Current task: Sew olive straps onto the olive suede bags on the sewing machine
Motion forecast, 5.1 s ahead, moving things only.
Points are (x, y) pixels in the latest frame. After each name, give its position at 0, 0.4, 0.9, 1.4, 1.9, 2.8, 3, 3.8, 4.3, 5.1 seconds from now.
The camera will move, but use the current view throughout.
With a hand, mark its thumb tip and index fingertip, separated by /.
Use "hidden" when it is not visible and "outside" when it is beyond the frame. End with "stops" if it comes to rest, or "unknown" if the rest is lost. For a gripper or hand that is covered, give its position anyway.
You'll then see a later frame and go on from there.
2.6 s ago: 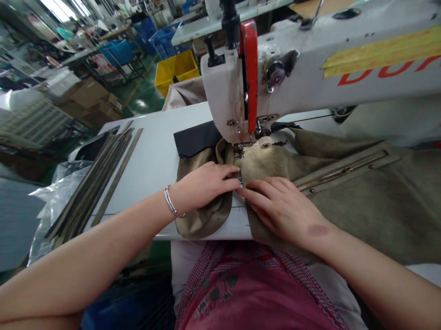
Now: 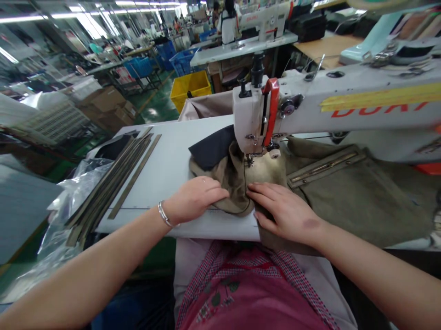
olive suede bag with zipper and dark lining: (303, 182) (294, 183) (290, 184) (289, 185) (287, 189) (286, 192) (286, 192) (284, 191) (280, 181) (278, 167)
left hand: (219, 197)/(230, 198) (240, 251)/(261, 215) (240, 258)/(253, 212) (239, 226)/(252, 216) (243, 232)/(258, 219) (255, 196)/(246, 210) (256, 215)/(251, 216) (247, 244)/(265, 222) (247, 227)/(262, 206) (243, 197)/(257, 181)
right hand: (258, 213)/(247, 194) (261, 225)/(249, 205) (261, 225)/(249, 203) (304, 244)/(282, 228) (301, 247)/(280, 229) (280, 249)/(266, 234) (290, 251)/(268, 236) (289, 252)/(268, 239) (281, 234)/(264, 225) (272, 208)/(262, 200)

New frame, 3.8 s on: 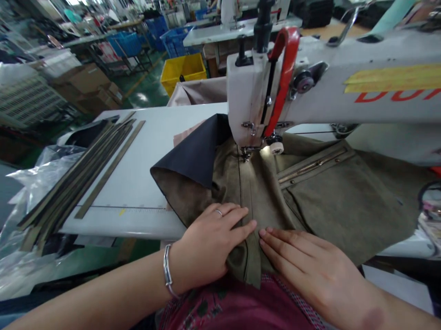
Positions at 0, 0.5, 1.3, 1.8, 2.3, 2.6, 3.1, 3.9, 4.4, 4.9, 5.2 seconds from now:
olive suede bag with zipper and dark lining: (283, 192) (278, 181) (276, 164) (282, 163) (277, 166) (277, 166) (277, 166) (277, 167) (270, 165) (260, 158) (257, 158)
left hand: (236, 252)/(258, 227) (238, 232)/(256, 209) (235, 197)/(252, 179) (243, 188)/(256, 186) (234, 212)/(247, 201) (244, 219)/(250, 209) (246, 206)/(251, 201) (245, 221)/(253, 214) (245, 207)/(251, 201) (248, 183)/(248, 183) (246, 174)/(249, 172)
right hand: (286, 266)/(261, 248) (277, 243)/(258, 232) (267, 211)/(256, 202) (272, 205)/(261, 186) (266, 221)/(255, 209) (265, 223)/(256, 213) (267, 224)/(256, 215) (265, 225)/(252, 215) (262, 216)/(251, 205) (259, 193)/(249, 185) (259, 182)/(251, 176)

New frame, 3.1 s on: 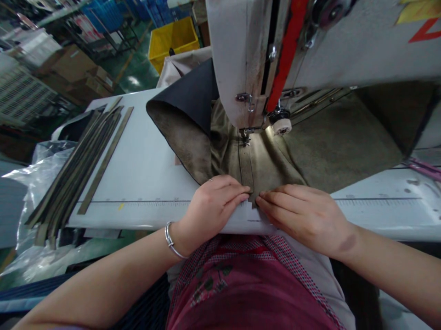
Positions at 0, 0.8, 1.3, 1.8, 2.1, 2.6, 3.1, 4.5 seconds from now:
olive suede bag with zipper and dark lining: (283, 148) (279, 144) (267, 141) (256, 133) (254, 131) (255, 134) (253, 132) (203, 90)
left hand: (247, 196)/(253, 190) (247, 211)/(256, 203) (247, 196)/(253, 189) (249, 170)/(249, 169) (247, 159)/(250, 157) (245, 161)/(248, 160) (243, 165)/(249, 161) (202, 123)/(200, 131)
right hand: (271, 213)/(258, 204) (268, 215)/(255, 204) (266, 205)/(254, 193) (262, 180)/(250, 171) (262, 168)/(252, 162) (262, 169)/(254, 163) (261, 169)/(252, 160) (257, 162)/(251, 150)

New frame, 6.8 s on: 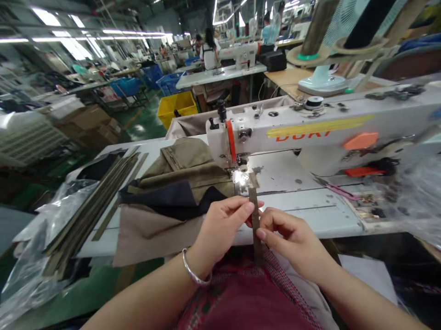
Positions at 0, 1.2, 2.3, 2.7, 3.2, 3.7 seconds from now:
olive suede bag with zipper and dark lining: (178, 188) (183, 172) (184, 173) (184, 172) (180, 172) (187, 177)
left hand: (258, 206)/(261, 219) (225, 185)/(230, 182) (227, 183)/(231, 182) (227, 180)/(231, 180) (227, 182)/(231, 182) (190, 171)/(189, 167)
right hand: (259, 231)/(267, 239) (242, 186)/(235, 183) (242, 185)/(235, 181) (242, 185)/(236, 182) (242, 184)/(237, 181) (240, 191)/(232, 180)

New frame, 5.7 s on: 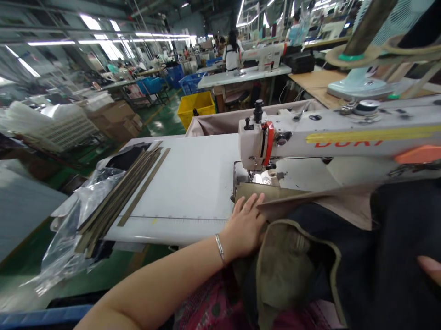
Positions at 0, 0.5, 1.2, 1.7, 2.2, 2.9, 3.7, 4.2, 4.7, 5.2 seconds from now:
olive suede bag with zipper and dark lining: (324, 247) (335, 237) (332, 244) (304, 249) (319, 232) (282, 215) (312, 223) (312, 223) (308, 229) (310, 226)
long olive strap: (145, 186) (145, 186) (145, 186) (145, 186) (145, 186) (148, 173) (219, 209) (229, 229) (252, 234) (256, 235)
left hand: (270, 232)/(273, 210) (278, 217)/(288, 202) (211, 255)/(214, 250) (238, 250)/(235, 217) (274, 251)/(268, 213) (159, 186)/(154, 182) (222, 199)/(213, 205) (236, 241)/(256, 218) (251, 202)/(257, 196) (250, 202)/(260, 194)

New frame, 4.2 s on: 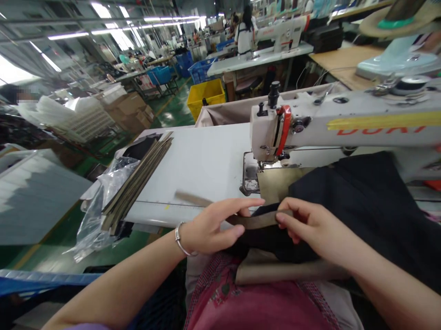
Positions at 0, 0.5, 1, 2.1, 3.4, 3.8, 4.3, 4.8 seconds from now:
olive suede bag with zipper and dark lining: (331, 211) (321, 222) (323, 220) (320, 216) (324, 224) (324, 235) (339, 239) (343, 251)
long olive strap: (238, 217) (261, 223) (265, 224) (265, 220) (263, 222) (261, 226) (269, 245) (272, 271)
left hand: (244, 228)/(266, 207) (261, 193)/(267, 187) (259, 193)/(270, 185) (261, 187)/(269, 178) (259, 211)/(262, 186) (252, 246)/(258, 242) (274, 277)/(291, 273) (296, 296)/(302, 295)
right hand: (275, 217)/(282, 226) (270, 189)/(265, 176) (274, 195)/(268, 177) (272, 189)/(268, 175) (271, 207)/(284, 213) (390, 249)/(370, 234) outside (285, 266)/(288, 270)

